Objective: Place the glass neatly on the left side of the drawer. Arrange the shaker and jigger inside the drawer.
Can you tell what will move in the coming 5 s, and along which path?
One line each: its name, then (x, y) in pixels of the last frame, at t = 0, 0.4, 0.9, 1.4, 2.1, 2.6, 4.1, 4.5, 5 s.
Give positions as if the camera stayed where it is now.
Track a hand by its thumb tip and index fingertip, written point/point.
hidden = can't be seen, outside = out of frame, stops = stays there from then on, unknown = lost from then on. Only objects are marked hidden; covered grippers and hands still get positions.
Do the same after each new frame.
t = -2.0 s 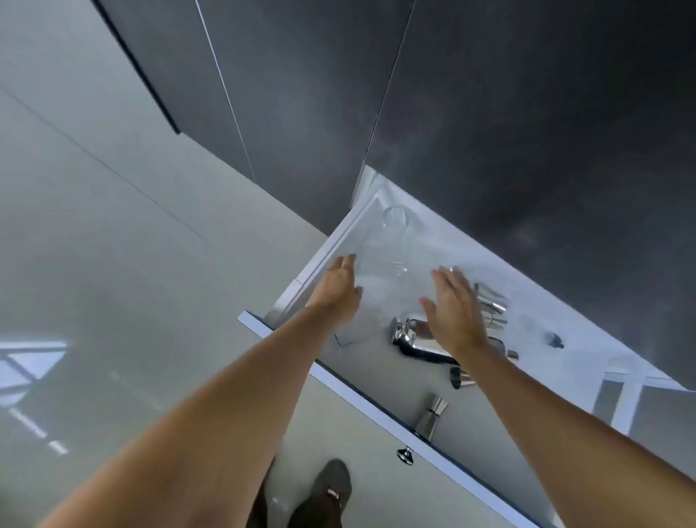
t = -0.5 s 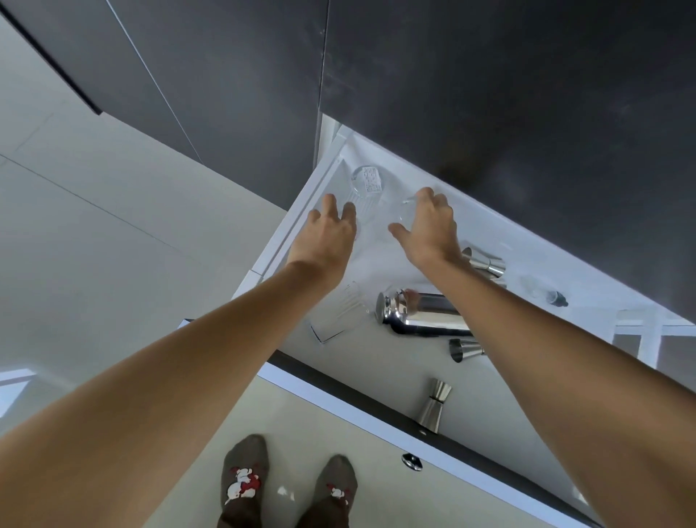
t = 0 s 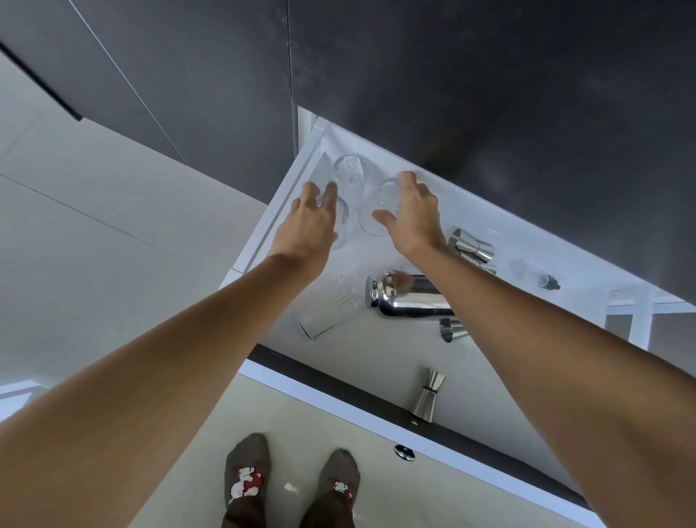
clear ribbed glass: (329, 308) (329, 308) (324, 289) (354, 254) (377, 239) stops
steel cocktail shaker: (420, 296) (420, 296) (420, 296) (420, 296) (420, 296) (443, 294) (307, 331) stops
steel jigger: (428, 395) (428, 395) (432, 395) (471, 303) (435, 243) stops
steel jigger: (472, 244) (472, 244) (472, 244) (472, 244) (472, 244) (472, 244) (472, 244) (485, 259) (469, 280)
steel jigger: (480, 265) (480, 265) (480, 265) (480, 265) (480, 265) (480, 265) (480, 265) (488, 283) (488, 311)
left hand: (333, 231)/(332, 177) (335, 347)/(310, 286) (327, 329)/(311, 289) (354, 275)/(351, 243) (379, 252)/(376, 213) (414, 309)/(435, 265) (445, 281)/(458, 264) (470, 262)/(496, 250) (459, 279)/(470, 273)
right hand: (378, 211)/(396, 182) (438, 261)/(435, 260) (414, 372)/(449, 390) (469, 293)/(483, 289) (431, 247)/(440, 231) (475, 281)/(476, 281) (477, 310)/(476, 299) (490, 294)/(496, 275) (503, 321)/(505, 312)

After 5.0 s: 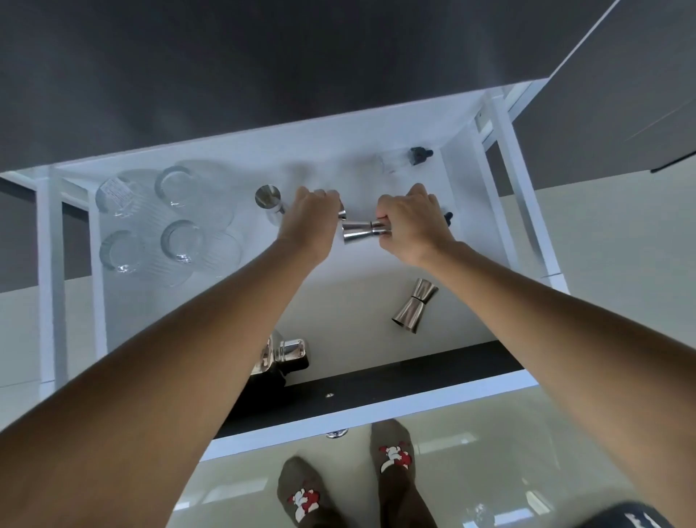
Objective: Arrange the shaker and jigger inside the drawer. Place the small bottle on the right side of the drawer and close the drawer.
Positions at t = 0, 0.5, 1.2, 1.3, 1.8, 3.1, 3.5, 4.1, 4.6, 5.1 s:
steel jigger: (335, 211) (289, 233) (280, 233) stops
steel jigger: (367, 229) (336, 198) (310, 195) stops
steel jigger: (415, 305) (415, 305) (415, 305) (305, 272) (285, 251) (317, 227) stops
small dropper bottle with black cap: (406, 159) (406, 159) (406, 159) (406, 159) (406, 159) (407, 164) (397, 186) (379, 195) stops
small dropper bottle with black cap: (448, 220) (448, 220) (448, 220) (448, 220) (448, 220) (457, 220) (446, 207) (411, 188) stops
white drawer with dark front: (313, 281) (313, 281) (313, 281) (313, 281) (313, 281) (313, 281) (313, 281) (313, 281) (313, 281) (308, 261)
left hand: (319, 219)/(328, 205) (289, 246)/(284, 228) (252, 250)/(245, 210) (226, 245)/(225, 213) (206, 251)/(180, 211) (399, 175)/(399, 163) (389, 204)/(386, 185) (381, 240)/(360, 198) (290, 430)/(191, 398) (273, 378)/(169, 371)
right hand: (387, 228)/(385, 217) (338, 199)/(336, 183) (346, 215)/(358, 195) (348, 237)/(365, 229) (326, 235)/(337, 224) (446, 234)/(472, 202) (430, 219)/(440, 201) (422, 230)/(439, 199) (436, 373)/(506, 334) (419, 357)/(500, 321)

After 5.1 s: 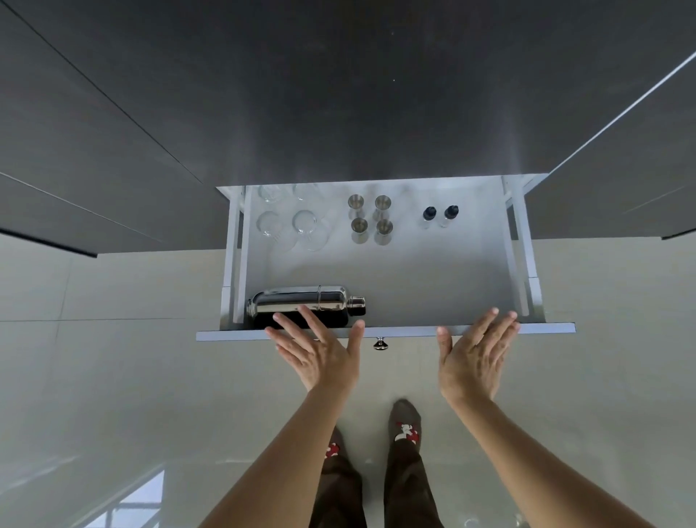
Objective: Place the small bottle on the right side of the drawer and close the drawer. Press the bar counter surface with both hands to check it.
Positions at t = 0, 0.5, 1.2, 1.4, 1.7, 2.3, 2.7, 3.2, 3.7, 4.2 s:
white drawer with dark front: (378, 261) (376, 237) (373, 201) (373, 194) (372, 184) (368, 177) (358, 135) stops
left hand: (358, 321)/(297, 308) (353, 265)/(298, 248) (345, 207)/(276, 213) (341, 197)/(275, 202) (331, 196)/(275, 191) (319, 207)/(275, 189) (313, 232)/(269, 199) unknown
right hand: (443, 322)/(495, 315) (436, 264)/(490, 253) (434, 202)/(491, 205) (432, 191)/(491, 196) (430, 181)/(489, 184) (439, 201)/(484, 177) (473, 225)/(505, 176) unknown

